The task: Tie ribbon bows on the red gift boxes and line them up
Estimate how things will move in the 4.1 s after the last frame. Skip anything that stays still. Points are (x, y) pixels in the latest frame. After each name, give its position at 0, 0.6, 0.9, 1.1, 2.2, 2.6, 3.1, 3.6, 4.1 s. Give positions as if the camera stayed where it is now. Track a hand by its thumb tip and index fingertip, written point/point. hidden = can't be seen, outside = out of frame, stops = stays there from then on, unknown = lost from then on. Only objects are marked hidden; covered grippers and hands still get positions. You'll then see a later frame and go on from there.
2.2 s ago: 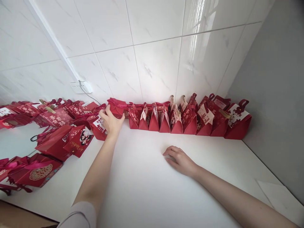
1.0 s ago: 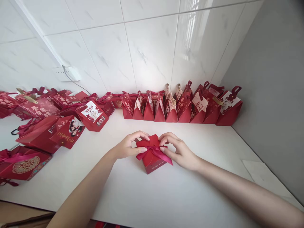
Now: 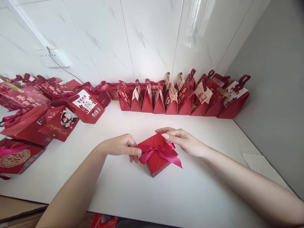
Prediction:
left hand: (143, 154)/(136, 160) (153, 154)/(156, 152) (149, 152)/(155, 146) (150, 148)/(154, 147) (154, 150)/(155, 151) (156, 149)/(156, 150) (157, 155)/(157, 150) (157, 155)/(159, 151) (155, 154)/(157, 150)
right hand: (164, 135)/(168, 148) (161, 151)/(155, 146) (166, 146)/(161, 146) (164, 149)/(160, 149) (160, 170)/(155, 169) (157, 185)/(153, 179) (167, 158)/(171, 155) (165, 143)/(172, 151) (167, 142)/(174, 149)

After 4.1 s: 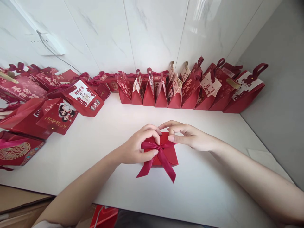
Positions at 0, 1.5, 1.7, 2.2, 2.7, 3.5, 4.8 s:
small red gift box with magenta ribbon bow: (161, 150) (160, 150) (160, 150) (158, 149) (159, 148) (154, 141) (157, 143)
left hand: (156, 150)/(159, 145) (152, 145)/(142, 150) (151, 142)/(142, 148) (156, 158)/(155, 150) (154, 149)/(146, 149) (145, 128)/(143, 127) (144, 147)/(132, 151)
right hand: (170, 138)/(176, 145) (171, 143)/(177, 151) (171, 142)/(175, 150) (170, 143)/(177, 150) (171, 143)/(179, 149) (170, 136)/(174, 144) (168, 134)/(176, 141)

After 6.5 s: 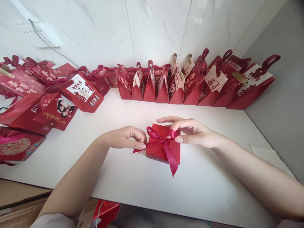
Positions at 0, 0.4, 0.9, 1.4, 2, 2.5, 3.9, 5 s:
left hand: (147, 148)/(138, 154) (147, 149)/(138, 155) (147, 150)/(137, 157) (148, 127)/(143, 130) (165, 140)/(168, 137) (165, 142)/(165, 140) (163, 142)/(160, 126) (152, 152)/(144, 159)
right hand: (175, 141)/(172, 140) (174, 135)/(175, 138) (174, 132)/(165, 129) (181, 141)/(183, 143) (173, 135)/(170, 136) (169, 139)/(167, 135) (179, 130)/(175, 129) (179, 133)/(178, 130)

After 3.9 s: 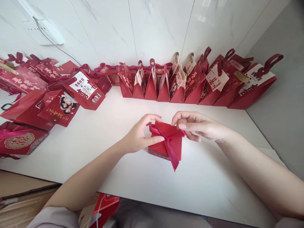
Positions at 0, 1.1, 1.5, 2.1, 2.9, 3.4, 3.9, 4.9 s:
left hand: (163, 139)/(161, 123) (152, 148)/(144, 155) (137, 154)/(137, 150) (152, 138)/(151, 134) (151, 136)/(146, 138) (152, 131)/(144, 135) (156, 134)/(147, 138) (159, 146)/(145, 139)
right hand: (179, 127)/(175, 126) (179, 130)/(178, 128) (181, 119)/(179, 117) (175, 154)/(183, 155) (187, 151)/(186, 160) (201, 150)/(189, 160) (184, 151)/(184, 149) (190, 151)/(188, 147)

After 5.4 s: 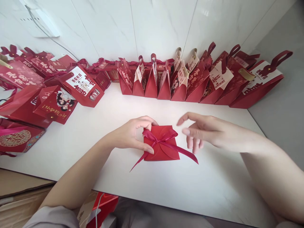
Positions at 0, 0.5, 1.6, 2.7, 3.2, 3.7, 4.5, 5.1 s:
small red gift box with magenta ribbon bow: (161, 142) (161, 143) (163, 132) (162, 115) (160, 117) (161, 116) (162, 105) (161, 110)
left hand: (155, 154)/(147, 139) (154, 154)/(148, 139) (147, 122)/(138, 127) (151, 129)/(147, 103) (151, 130)/(147, 106) (152, 131)/(150, 105) (144, 116)/(150, 105) (161, 124)/(147, 102)
right hand: (184, 133)/(180, 134) (175, 141)/(181, 145) (184, 137)/(173, 102) (169, 130)/(173, 100) (166, 132)/(169, 101) (168, 130)/(167, 105) (174, 113)/(166, 109) (165, 122)/(169, 108)

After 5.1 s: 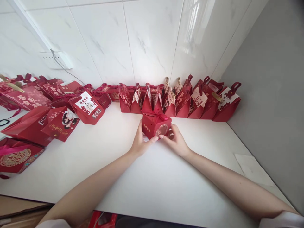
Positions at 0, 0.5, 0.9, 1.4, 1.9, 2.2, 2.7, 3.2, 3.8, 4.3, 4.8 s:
small red gift box with magenta ribbon bow: (156, 125) (158, 126) (160, 120) (155, 122) (150, 124) (156, 128) (151, 123) (154, 127) (155, 127) (156, 127) (157, 130)
left hand: (157, 137)/(145, 119) (146, 130)/(145, 119) (149, 131)/(150, 119) (149, 130)/(144, 118) (139, 124)/(145, 121) (140, 123)/(147, 124) (143, 126)/(154, 127) (138, 122)/(160, 134) (139, 123)/(160, 137) (141, 124)/(160, 134) (150, 145)/(151, 123)
right hand: (161, 135)/(164, 124) (165, 133)/(163, 121) (167, 130)/(164, 120) (164, 136)/(167, 118) (162, 135)/(160, 123) (161, 135)/(157, 134) (165, 135)/(164, 121) (166, 133)/(166, 118) (167, 132)/(166, 119) (168, 132)/(167, 118) (169, 129)/(165, 123)

